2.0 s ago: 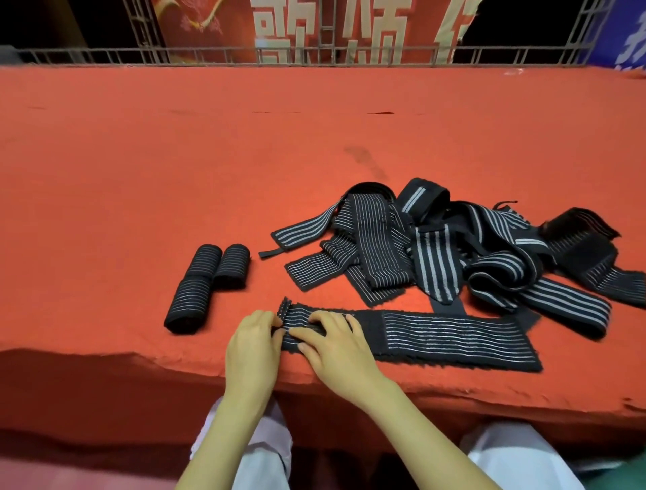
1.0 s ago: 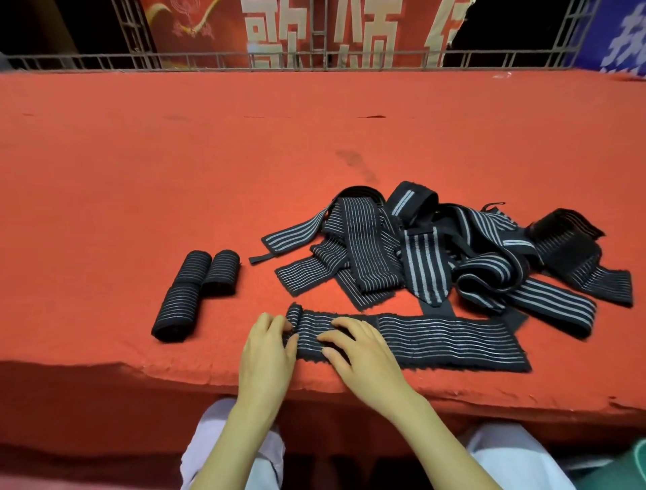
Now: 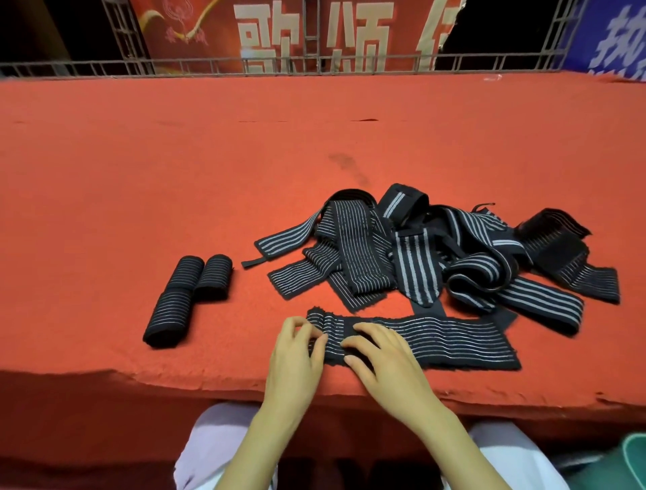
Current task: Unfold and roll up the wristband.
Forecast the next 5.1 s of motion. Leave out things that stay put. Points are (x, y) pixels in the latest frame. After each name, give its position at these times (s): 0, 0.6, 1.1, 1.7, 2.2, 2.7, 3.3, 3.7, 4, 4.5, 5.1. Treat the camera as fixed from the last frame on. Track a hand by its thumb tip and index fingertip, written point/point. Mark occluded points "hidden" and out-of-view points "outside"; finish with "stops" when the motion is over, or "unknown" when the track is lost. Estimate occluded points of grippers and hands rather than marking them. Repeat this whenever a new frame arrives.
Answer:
black wristband with thin white stripes: (416, 340) (415, 341) (403, 339) (433, 341) (365, 338) (380, 337) (383, 335) (348, 339) (367, 340) (379, 338) (338, 343)
left hand: (322, 336)/(320, 334) (319, 343)/(309, 329) (346, 336)/(341, 334) (350, 339)/(337, 325) (271, 344)/(259, 336) (317, 340)/(307, 339) (309, 344)/(294, 332) (318, 337)/(300, 330) (352, 336)/(337, 324) (352, 338)/(342, 317) (301, 340)/(286, 319)
right hand: (348, 356)/(342, 345) (337, 350)/(338, 345) (383, 349)/(387, 349) (375, 348)/(360, 342) (295, 360)/(292, 350) (321, 365)/(317, 345) (324, 370)/(316, 342) (345, 361)/(349, 344) (378, 362)/(383, 346) (405, 337)/(423, 315) (386, 335)/(394, 338)

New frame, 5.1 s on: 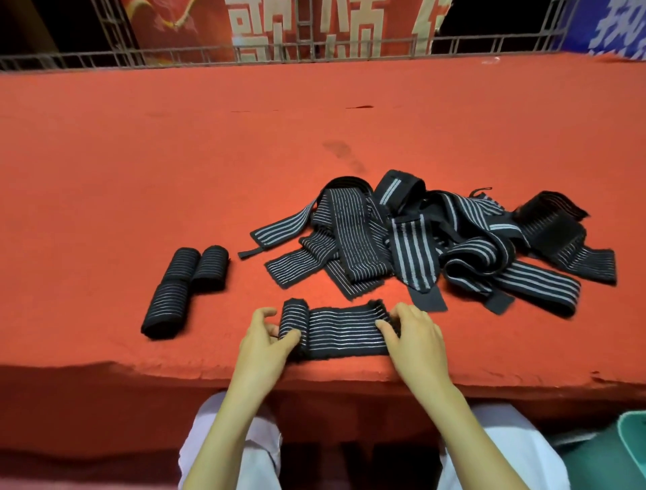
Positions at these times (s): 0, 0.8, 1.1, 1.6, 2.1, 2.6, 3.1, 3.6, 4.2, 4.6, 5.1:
black wristband with thin white stripes: (335, 330) (356, 325) (356, 325) (367, 324) (343, 320) (347, 315) (321, 300) (274, 287) (202, 301) (197, 303) (198, 305)
left hand: (298, 328)/(282, 308) (335, 323)/(345, 314) (343, 323)/(323, 309) (355, 324)/(347, 303) (335, 309)/(342, 304) (359, 322)/(338, 294) (311, 315)/(315, 284) (264, 299)/(254, 282) (211, 330)/(189, 313) (202, 319)/(185, 313) (274, 289)/(263, 272)
right hand: (382, 321)/(391, 324) (389, 313)/(398, 328) (388, 312)/(397, 328) (387, 312)/(393, 328) (353, 309)/(357, 325) (349, 303)/(368, 327) (329, 312)/(322, 271) (280, 290)/(281, 256) (209, 296)/(219, 284) (214, 298)/(204, 287) (300, 267)/(296, 246)

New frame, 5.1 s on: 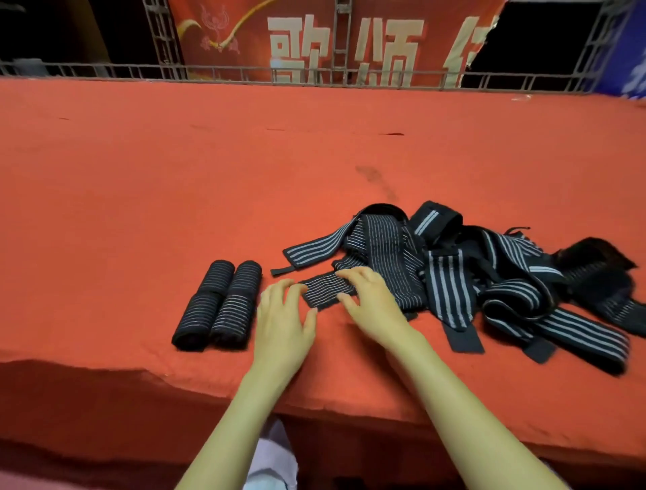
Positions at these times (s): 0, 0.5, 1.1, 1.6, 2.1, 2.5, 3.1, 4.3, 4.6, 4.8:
black wristband with thin white stripes: (390, 259) (394, 259) (400, 276) (390, 302) (391, 300) (372, 299) (394, 320) (408, 354) stops
left hand: (313, 312)/(303, 292) (387, 297)/(379, 282) (384, 259)/(394, 274) (372, 290)/(379, 269) (364, 273)/(370, 276) (319, 267)/(322, 268) (288, 310)/(289, 300) (382, 311)/(379, 305) (368, 278)/(365, 260) (373, 284)/(368, 269)
right hand: (339, 292)/(336, 270) (410, 280)/(409, 281) (414, 297)/(404, 274) (396, 297)/(393, 289) (399, 278)/(392, 280) (400, 322)/(398, 303) (458, 304)/(488, 303) (412, 316)/(409, 301) (392, 264)/(403, 236) (387, 249)/(409, 227)

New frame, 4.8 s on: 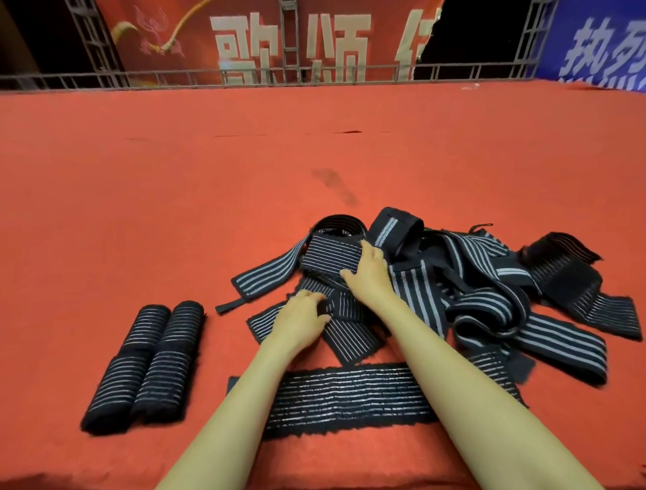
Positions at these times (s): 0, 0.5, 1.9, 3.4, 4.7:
black wristband with thin white stripes: (365, 396) (365, 396) (365, 396) (365, 396) (377, 411)
black pinstriped wristband with velcro patch: (333, 257) (341, 274) (336, 316) (348, 400) (367, 414)
left hand: (331, 310)/(325, 292) (353, 287)/(339, 262) (242, 299)/(244, 297) (227, 370)/(227, 355) (241, 398)/(233, 383)
right hand: (343, 267)/(365, 239) (344, 262)/(348, 265) (382, 286)/(386, 287) (472, 345)/(465, 338) (353, 394)/(354, 386)

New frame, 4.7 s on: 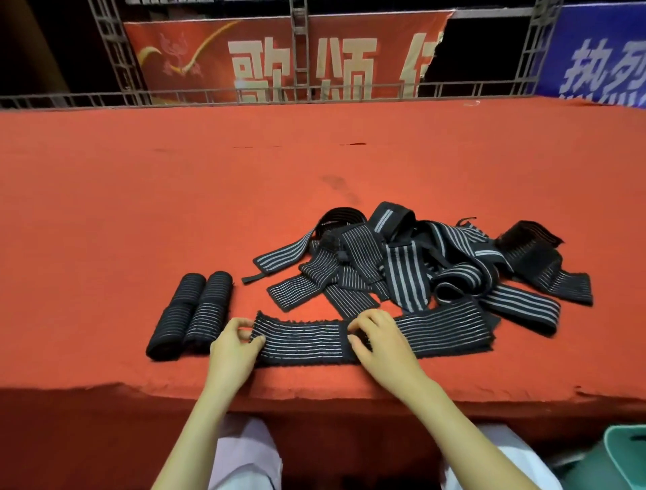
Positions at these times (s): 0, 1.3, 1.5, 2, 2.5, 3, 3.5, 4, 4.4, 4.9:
black wristband with thin white stripes: (368, 349) (374, 340) (376, 342) (374, 339) (369, 344) (380, 342) (385, 342) (393, 341) (389, 341) (405, 337)
black pinstriped wristband with velcro patch: (358, 336) (374, 334) (376, 334) (374, 335) (371, 340) (381, 339) (384, 338) (391, 338) (388, 339) (404, 335)
left hand: (263, 339)/(257, 327) (260, 348)/(249, 342) (257, 351)/(246, 346) (258, 349)/(245, 351) (249, 348)/(245, 348) (260, 355)/(268, 342) (267, 351)/(262, 341) (289, 338)/(288, 341) (289, 350)/(289, 338) (318, 334)/(314, 335)
right hand: (350, 336)/(351, 331) (305, 357)/(302, 329) (305, 357)/(302, 330) (290, 364)/(286, 330) (274, 360)/(270, 352) (313, 351)/(306, 337) (316, 357)/(311, 338) (320, 356)/(313, 336) (305, 364)/(301, 351) (334, 360)/(337, 343)

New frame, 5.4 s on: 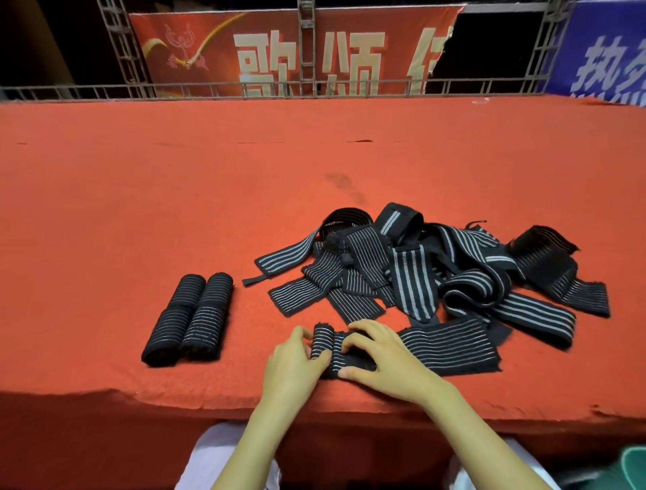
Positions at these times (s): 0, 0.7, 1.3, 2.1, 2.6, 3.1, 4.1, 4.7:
black wristband with thin white stripes: (419, 353) (388, 357) (400, 356) (373, 359) (325, 361) (332, 358) (370, 357) (370, 355)
black pinstriped wristband with velcro patch: (416, 348) (383, 352) (397, 352) (371, 355) (323, 356) (331, 354) (369, 349) (369, 352)
left hand: (327, 347)/(315, 336) (306, 351)/(297, 344) (308, 358)/(295, 343) (346, 356)/(331, 336) (297, 348)/(277, 338) (317, 346)/(321, 344) (366, 353)/(350, 337) (367, 361)/(358, 334)
right hand: (340, 372)/(341, 350) (307, 387)/(315, 355) (329, 381)/(334, 355) (362, 377)/(362, 354) (314, 378)/(318, 354) (327, 377)/(333, 356) (367, 378)/(373, 355) (391, 355)/(392, 338)

